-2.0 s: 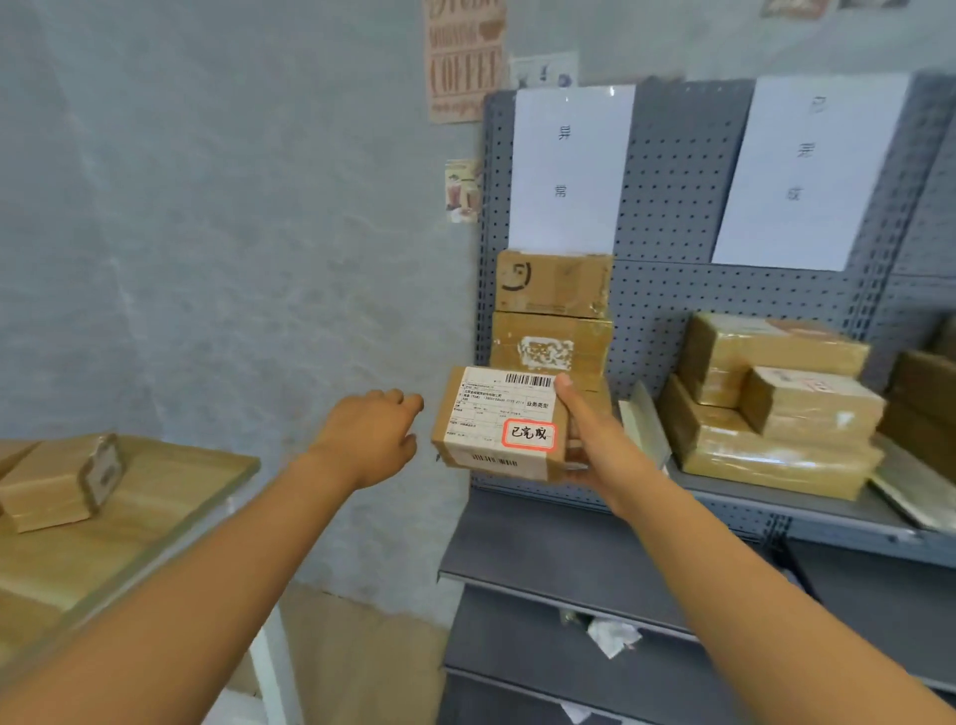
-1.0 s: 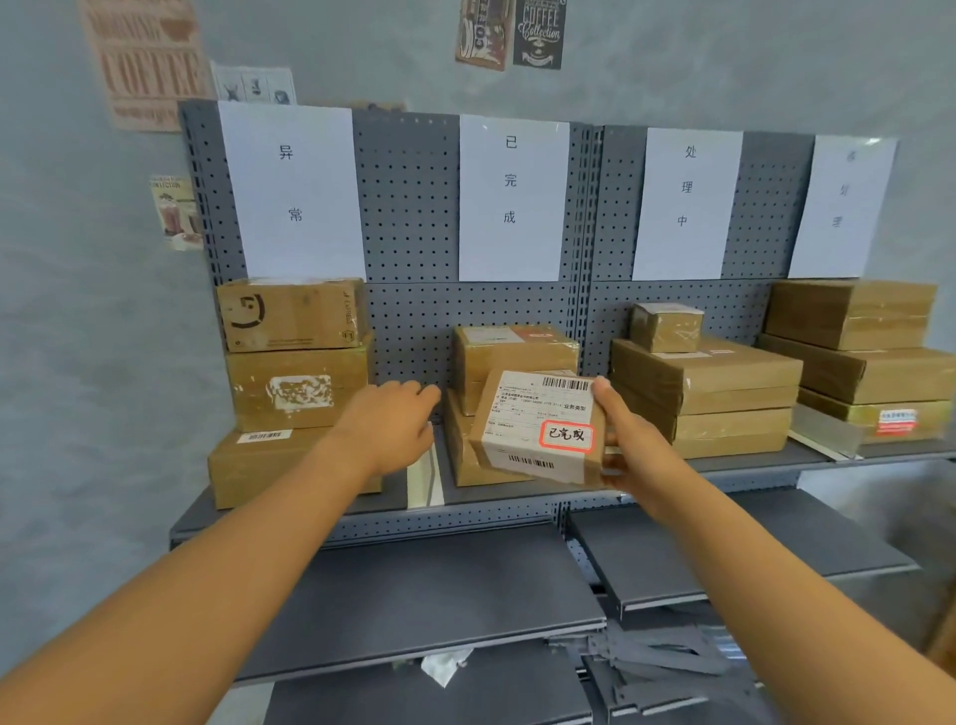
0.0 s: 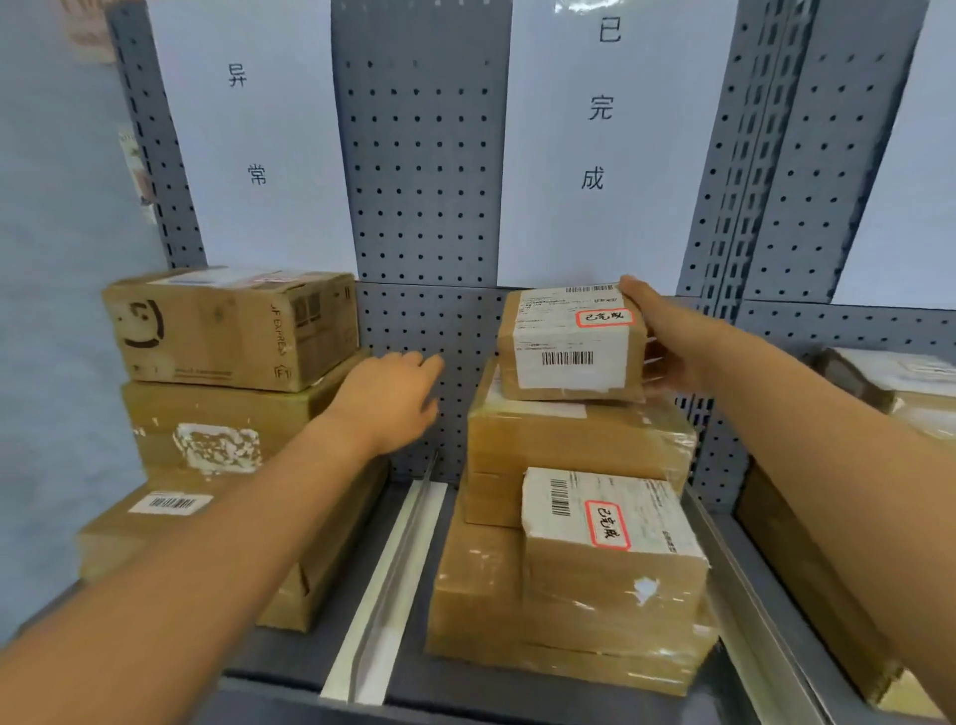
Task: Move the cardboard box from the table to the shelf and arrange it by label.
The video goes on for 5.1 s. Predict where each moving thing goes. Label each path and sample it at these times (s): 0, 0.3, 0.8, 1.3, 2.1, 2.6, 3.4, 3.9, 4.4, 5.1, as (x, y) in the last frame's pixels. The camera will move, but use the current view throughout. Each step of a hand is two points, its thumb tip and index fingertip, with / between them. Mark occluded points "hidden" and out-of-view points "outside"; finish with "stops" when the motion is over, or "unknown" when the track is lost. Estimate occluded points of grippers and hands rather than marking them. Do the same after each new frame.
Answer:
left hand: (441, 389)/(440, 361) (436, 379)/(437, 352) (239, 465)/(232, 428) unknown
right hand: (615, 279)/(598, 333) (630, 273)/(634, 304) (296, 453)/(279, 414) outside unknown

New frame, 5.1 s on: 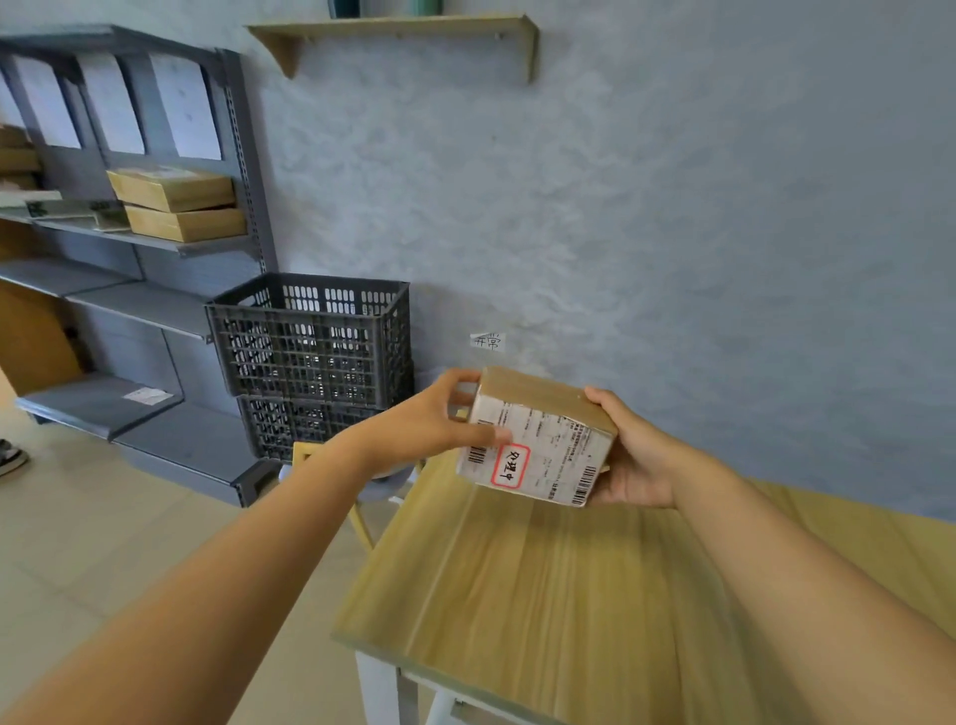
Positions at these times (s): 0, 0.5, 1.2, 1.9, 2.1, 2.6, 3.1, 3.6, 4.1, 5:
small cardboard box labeled 处理中: (536, 438) (558, 376) (601, 424) (937, 649) outside hidden hidden hidden hidden hidden
left hand: (505, 439)/(492, 381) (543, 401)/(536, 406) (522, 450)/(518, 428) (734, 553)/(765, 523) outside unknown
right hand: (579, 390)/(549, 438) (591, 364)/(586, 350) (638, 393)/(623, 399) outside outside unknown

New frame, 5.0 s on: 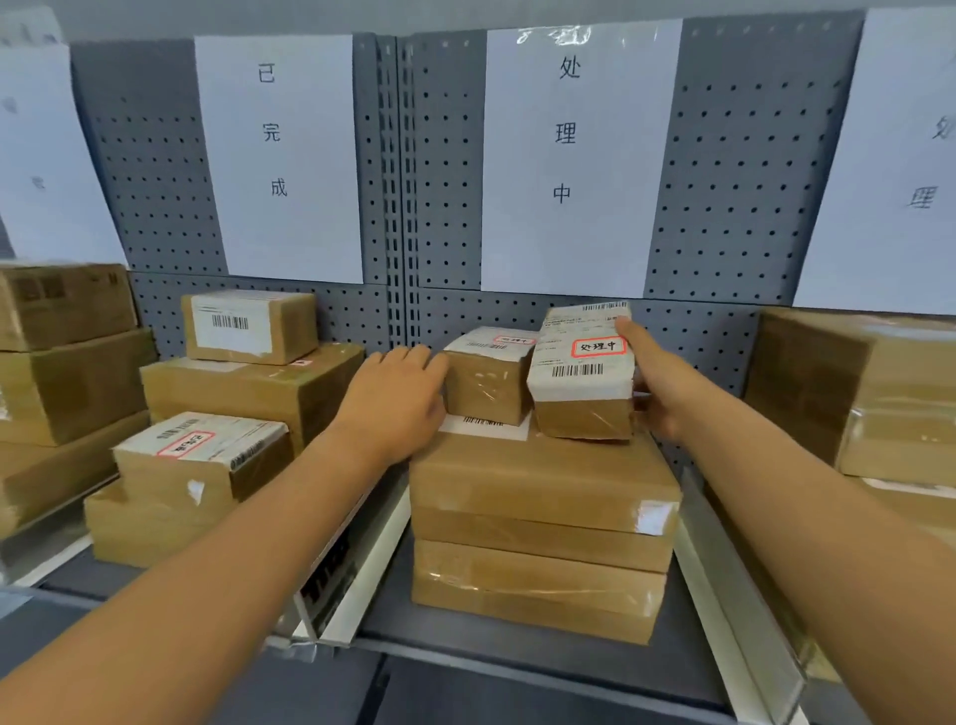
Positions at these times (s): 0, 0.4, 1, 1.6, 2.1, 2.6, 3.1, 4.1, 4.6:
left hand: (443, 386)/(446, 356) (418, 394)/(423, 361) (56, 649)/(62, 579) unknown
right hand: (615, 317)/(590, 349) (616, 315)/(619, 328) (249, 571)/(195, 516) outside outside outside outside outside outside

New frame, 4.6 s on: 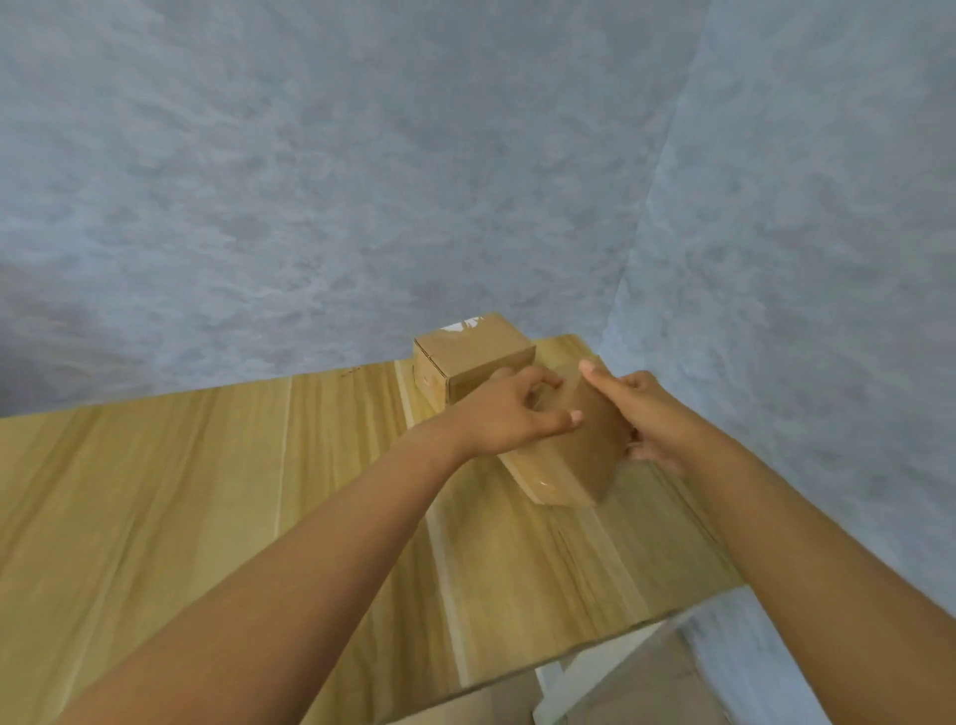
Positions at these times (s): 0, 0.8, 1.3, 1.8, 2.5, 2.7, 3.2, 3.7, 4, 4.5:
small cardboard box labeled 待处理: (568, 441) (592, 382) (575, 352) (554, 376) (543, 380) (521, 372) (577, 370) (773, 428) outside hidden
left hand: (581, 411)/(562, 376) (554, 363)/(558, 380) (538, 331)/(539, 343) (483, 313)/(536, 365) (493, 370)/(524, 376) (488, 361)/(511, 359) (492, 360)/(523, 383) (566, 427)/(577, 392) (765, 610)/(761, 530) unknown
right hand: (577, 367)/(597, 388) (637, 335)/(621, 362) (643, 311)/(630, 333) (597, 341)/(586, 359) (552, 395)/(551, 353) (551, 382)/(585, 335) (640, 368)/(623, 371) (944, 423)/(907, 433) outside unknown

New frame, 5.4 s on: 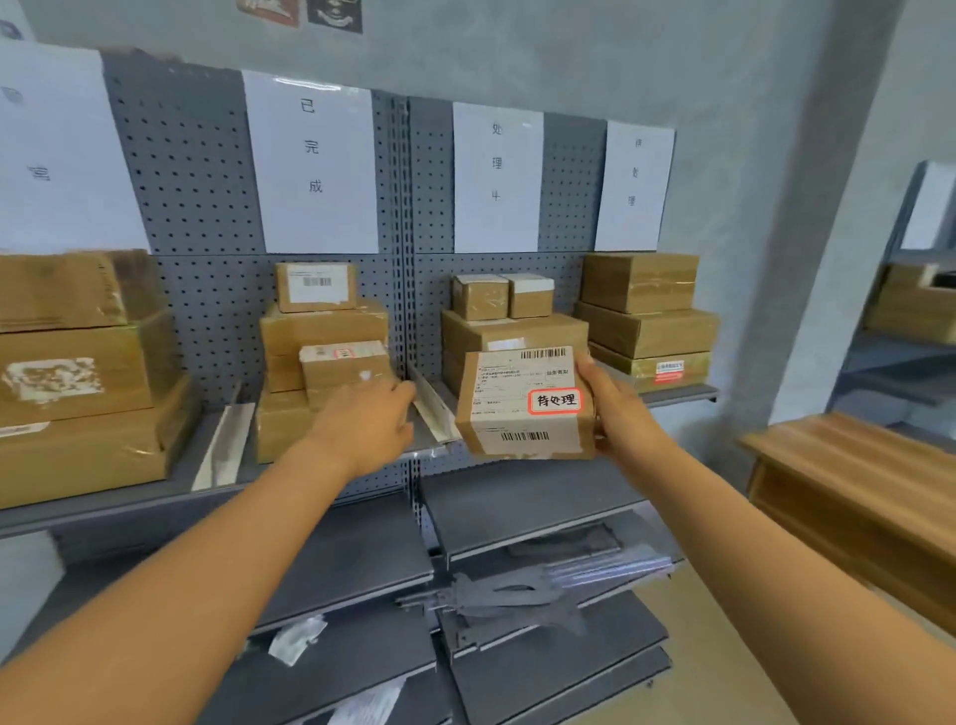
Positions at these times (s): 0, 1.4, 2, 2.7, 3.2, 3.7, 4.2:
small cardboard box labeled 待处理: (527, 404) (698, 303) (669, 280) (680, 240) (644, 234) (684, 234) (684, 234)
left hand: (410, 417)/(407, 399) (634, 313)/(626, 301) (609, 300)/(600, 287) (603, 298)/(592, 286) (599, 292)/(588, 282) (598, 281)/(585, 273) (588, 363)/(565, 353)
right hand: (577, 352)/(564, 374) (733, 277)/(710, 289) (698, 256)/(676, 267) (698, 219)/(686, 232) (665, 211)/(653, 231) (643, 223)/(632, 211) (605, 349)/(584, 335)

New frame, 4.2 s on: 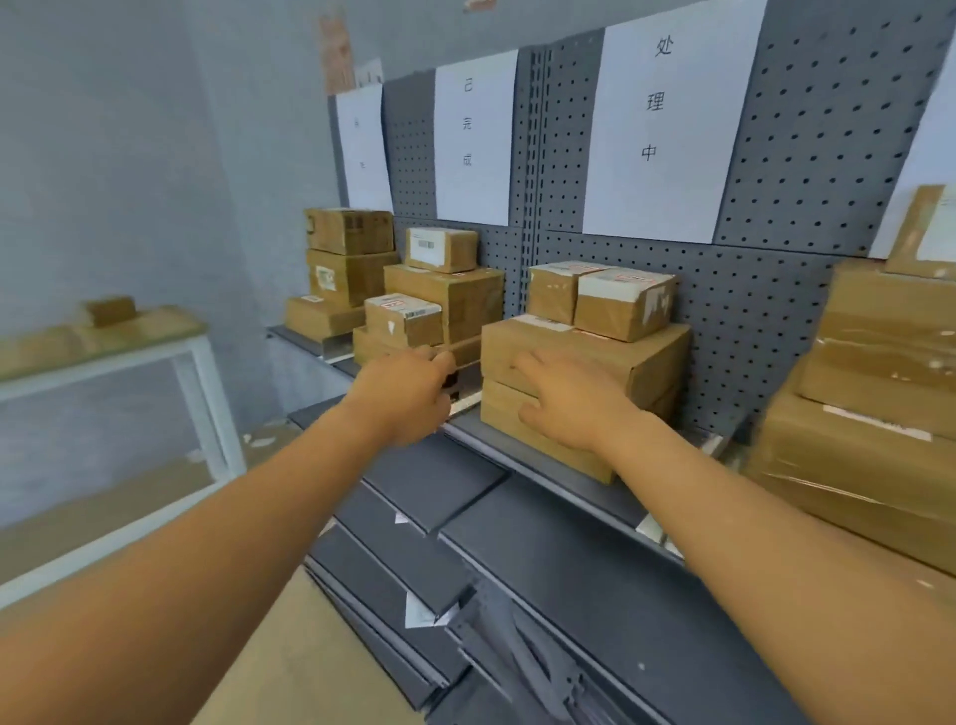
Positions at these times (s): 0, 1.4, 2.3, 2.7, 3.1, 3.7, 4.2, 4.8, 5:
small cardboard box with torn white label: (109, 311) (109, 311) (109, 311) (102, 311) (117, 323) (104, 325) (93, 322) (72, 293) (59, 286)
left hand: (447, 390)/(445, 366) (26, 374)/(23, 365) outside (25, 314)/(23, 310) (57, 317)/(55, 316) (26, 322)/(24, 320) (13, 320)/(11, 316) (25, 292)/(27, 301) (26, 272)/(34, 285)
right hand: (521, 394)/(509, 361) (109, 359)/(105, 347) (67, 318)/(66, 310) (108, 299)/(116, 294) (110, 295)/(128, 303) (93, 301)/(111, 304) (82, 289)/(90, 300) (78, 274)/(74, 269) (70, 273)/(66, 263)

